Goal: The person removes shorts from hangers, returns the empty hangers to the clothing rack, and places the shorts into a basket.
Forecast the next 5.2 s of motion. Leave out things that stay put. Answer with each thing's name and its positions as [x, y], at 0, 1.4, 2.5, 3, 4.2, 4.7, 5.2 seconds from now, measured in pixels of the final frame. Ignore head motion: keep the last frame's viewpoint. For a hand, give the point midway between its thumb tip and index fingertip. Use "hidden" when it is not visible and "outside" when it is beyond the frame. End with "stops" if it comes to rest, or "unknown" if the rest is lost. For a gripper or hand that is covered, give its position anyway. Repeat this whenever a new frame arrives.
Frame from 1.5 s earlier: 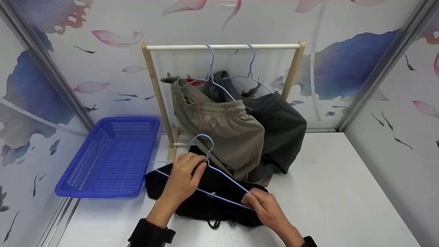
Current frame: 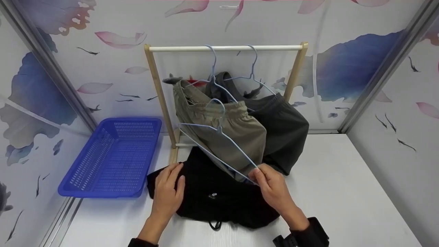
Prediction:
light blue wire hanger: [219, 143] [205, 109] [201, 92] [196, 87] [190, 93] [191, 95] [195, 95]
right hand: [255, 173] [241, 140] [231, 123] [227, 120] [218, 123] [219, 133] [229, 151]

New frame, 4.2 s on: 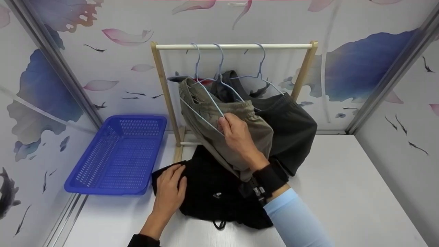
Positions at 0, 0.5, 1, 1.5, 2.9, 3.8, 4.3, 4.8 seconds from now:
left hand: [189, 171] [190, 172] [196, 171] [200, 170] [217, 175] [234, 188] [238, 193] [236, 193]
right hand: [224, 123] [225, 132] [235, 151] [243, 155] [252, 174] [249, 183] [250, 185] [250, 188]

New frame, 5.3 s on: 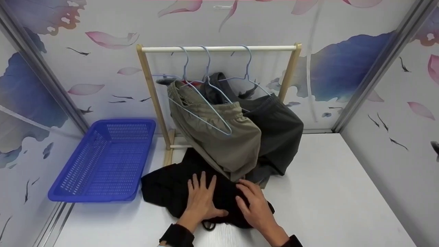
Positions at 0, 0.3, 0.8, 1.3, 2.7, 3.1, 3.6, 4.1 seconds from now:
black shorts: [204, 193] [204, 193] [201, 193] [194, 193] [186, 193] [180, 186] [170, 177] [159, 168]
left hand: [225, 193] [225, 193] [221, 191] [213, 193] [197, 184] [187, 177] [175, 168] [162, 158]
right hand: [240, 191] [240, 190] [240, 190] [238, 192] [229, 195] [226, 196] stops

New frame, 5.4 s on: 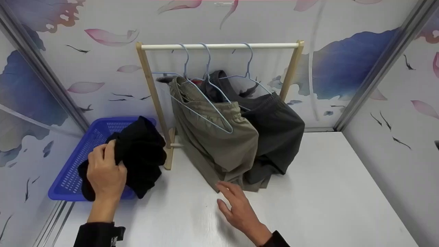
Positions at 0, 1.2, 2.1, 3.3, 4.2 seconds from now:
black shorts: [128, 158] [120, 163] [122, 165] [117, 167] [117, 167]
left hand: [119, 149] [119, 154] [124, 165] [168, 161] [189, 159]
right hand: [221, 192] [205, 197] [203, 200] [209, 200] [223, 187]

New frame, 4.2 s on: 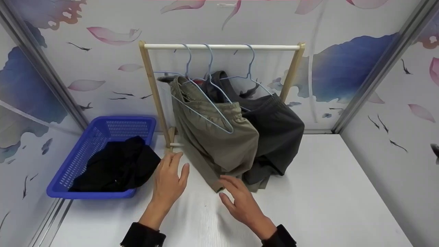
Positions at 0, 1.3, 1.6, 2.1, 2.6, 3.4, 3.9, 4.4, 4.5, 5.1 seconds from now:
left hand: [189, 159] [205, 160] [206, 159] [211, 158] [214, 158] stops
right hand: [222, 187] [252, 150] [256, 143] [257, 133] [251, 126] [240, 118] [239, 123] [242, 121] [243, 121] [247, 121]

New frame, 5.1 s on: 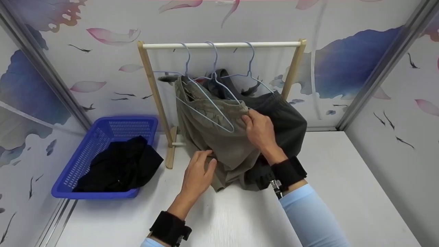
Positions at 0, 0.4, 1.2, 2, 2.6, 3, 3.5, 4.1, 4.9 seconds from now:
khaki shorts: [219, 133] [219, 133] [222, 134] [222, 137] [223, 142] [223, 145] [223, 148] [223, 152] [224, 159]
light blue wire hanger: [215, 85] [217, 83] [224, 83] [227, 90] [230, 98] [232, 103] [234, 108] [236, 117] [233, 130]
right hand: [248, 120] [250, 119] [253, 121] [258, 130] [260, 137] [262, 142] [264, 147] [265, 155] [264, 165]

